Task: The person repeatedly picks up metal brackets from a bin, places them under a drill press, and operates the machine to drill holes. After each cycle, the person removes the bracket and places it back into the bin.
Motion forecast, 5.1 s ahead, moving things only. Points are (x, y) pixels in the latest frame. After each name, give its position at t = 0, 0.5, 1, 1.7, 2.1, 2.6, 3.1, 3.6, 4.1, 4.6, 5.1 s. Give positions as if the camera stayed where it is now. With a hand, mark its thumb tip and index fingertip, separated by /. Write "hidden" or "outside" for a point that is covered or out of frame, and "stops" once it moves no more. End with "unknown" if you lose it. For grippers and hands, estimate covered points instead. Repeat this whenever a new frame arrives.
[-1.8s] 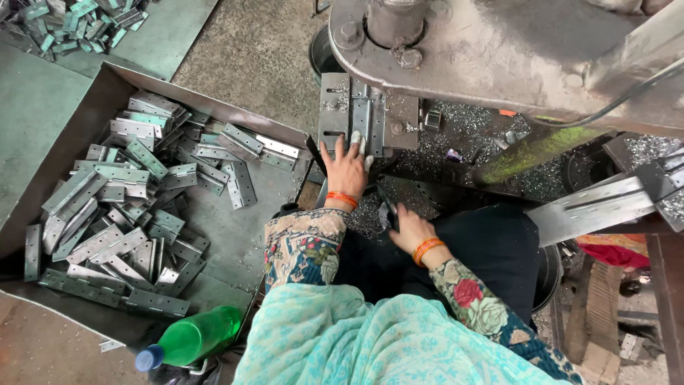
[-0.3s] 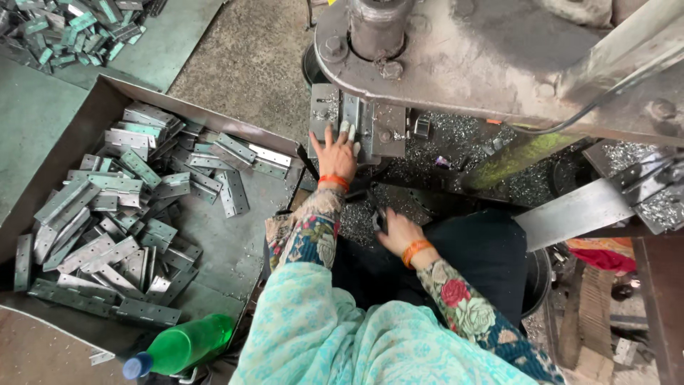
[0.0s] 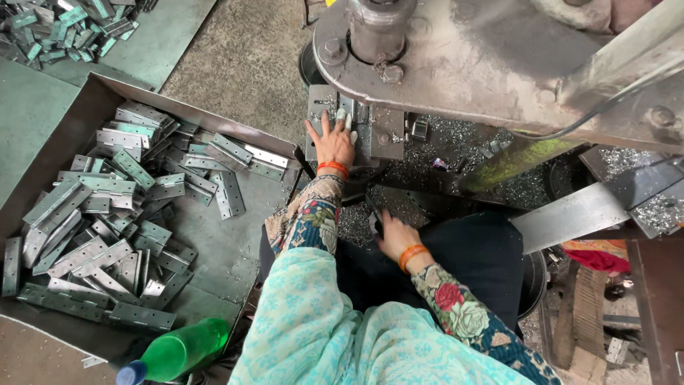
steel hinge bracket: (354, 115) (353, 111) (356, 142) (366, 158) (367, 152) (363, 144) (361, 131) (359, 116) (362, 113) stops
dark metal press lever handle: (377, 221) (379, 217) (380, 211) (397, 223) (397, 223) (384, 202) (386, 224) (388, 223) (387, 211) (391, 223) (388, 212)
left hand: (344, 139)/(346, 129) (346, 134)/(344, 124) (347, 179)/(345, 171) (344, 163)/(339, 159) (332, 151)/(318, 133) (354, 173)/(354, 160) (350, 172)/(355, 157) (351, 151)/(352, 139) (359, 143)/(356, 139) (364, 138)/(359, 132) (359, 137)/(356, 131)
right hand: (376, 239)/(385, 212) (378, 231)/(388, 212) (377, 226)/(388, 209) (390, 186)/(400, 163) (392, 168)/(394, 155) (378, 208)/(382, 179) (387, 249)/(395, 215) (384, 242)/(393, 211) (383, 228)/(391, 201) (387, 240)/(396, 214) (386, 230)/(394, 202)

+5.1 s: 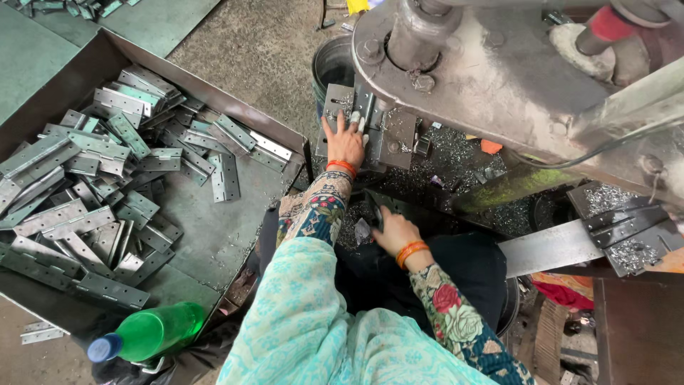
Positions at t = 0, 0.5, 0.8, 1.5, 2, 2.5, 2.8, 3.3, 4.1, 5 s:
steel hinge bracket: (369, 110) (369, 92) (370, 103) stops
steel hinge bracket: (223, 178) (223, 178) (223, 178) (231, 188) (249, 204) (250, 190) (252, 189) (317, 137) (366, 137) (370, 129)
left hand: (361, 137)/(358, 131) (360, 129)/(356, 116) (279, 165)/(271, 155) (244, 204)/(209, 197) (237, 229)/(238, 229) (262, 202)/(230, 195) (257, 202)/(228, 191) (315, 148)/(303, 131) (350, 178)/(367, 167) (356, 155)/(353, 149)
right hand: (373, 232)/(384, 206) (377, 242)/(389, 219) (380, 231)/(387, 211) (374, 231)/(382, 205) (377, 232)/(383, 207) (379, 231)/(387, 204) (378, 233)/(385, 205) (374, 233)/(384, 205) (373, 236)/(384, 207) (379, 230)/(390, 207)

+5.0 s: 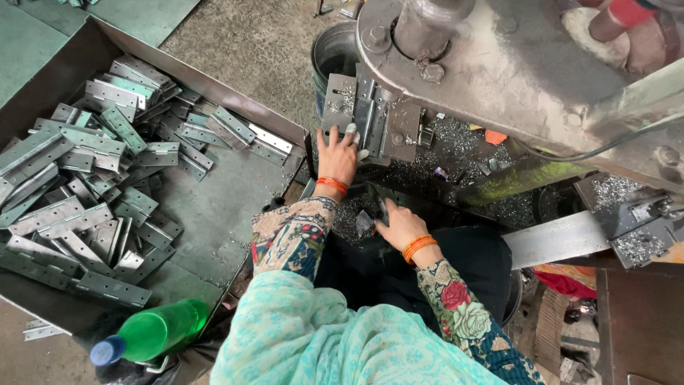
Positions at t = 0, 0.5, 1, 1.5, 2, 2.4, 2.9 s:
steel hinge bracket: (370, 126) (371, 117) (370, 119) (364, 111) (360, 109) (360, 111) (354, 140)
dark metal press lever handle: (382, 209) (379, 230) (375, 237) (372, 210) (369, 225) (370, 214) (370, 215)
left hand: (356, 152)/(353, 147) (364, 147)/(359, 136) (367, 141)/(361, 136) (354, 142)/(354, 132) (355, 131)/(352, 124) (354, 144)/(348, 140) (345, 170)/(343, 161)
right hand: (379, 228)/(390, 205) (374, 240)/(388, 216) (370, 253)/(383, 226) (369, 229)/(381, 206) (365, 245)/(379, 220) (367, 229)/(378, 214) (366, 228)/(377, 211)

